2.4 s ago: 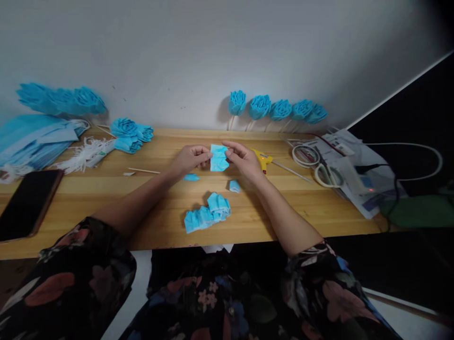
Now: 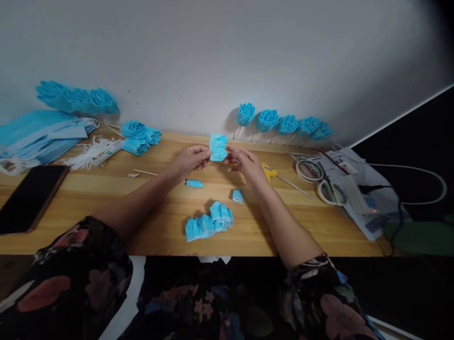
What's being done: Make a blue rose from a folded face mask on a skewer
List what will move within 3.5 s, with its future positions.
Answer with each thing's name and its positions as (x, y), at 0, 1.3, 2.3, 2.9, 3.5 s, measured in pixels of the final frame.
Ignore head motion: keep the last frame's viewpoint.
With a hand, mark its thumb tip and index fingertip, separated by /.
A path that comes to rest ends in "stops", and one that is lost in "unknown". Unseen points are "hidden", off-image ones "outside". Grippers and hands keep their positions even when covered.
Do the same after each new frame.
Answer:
right hand: (227, 148)/(224, 151) (219, 163)/(221, 163) (217, 160)/(223, 165) stops

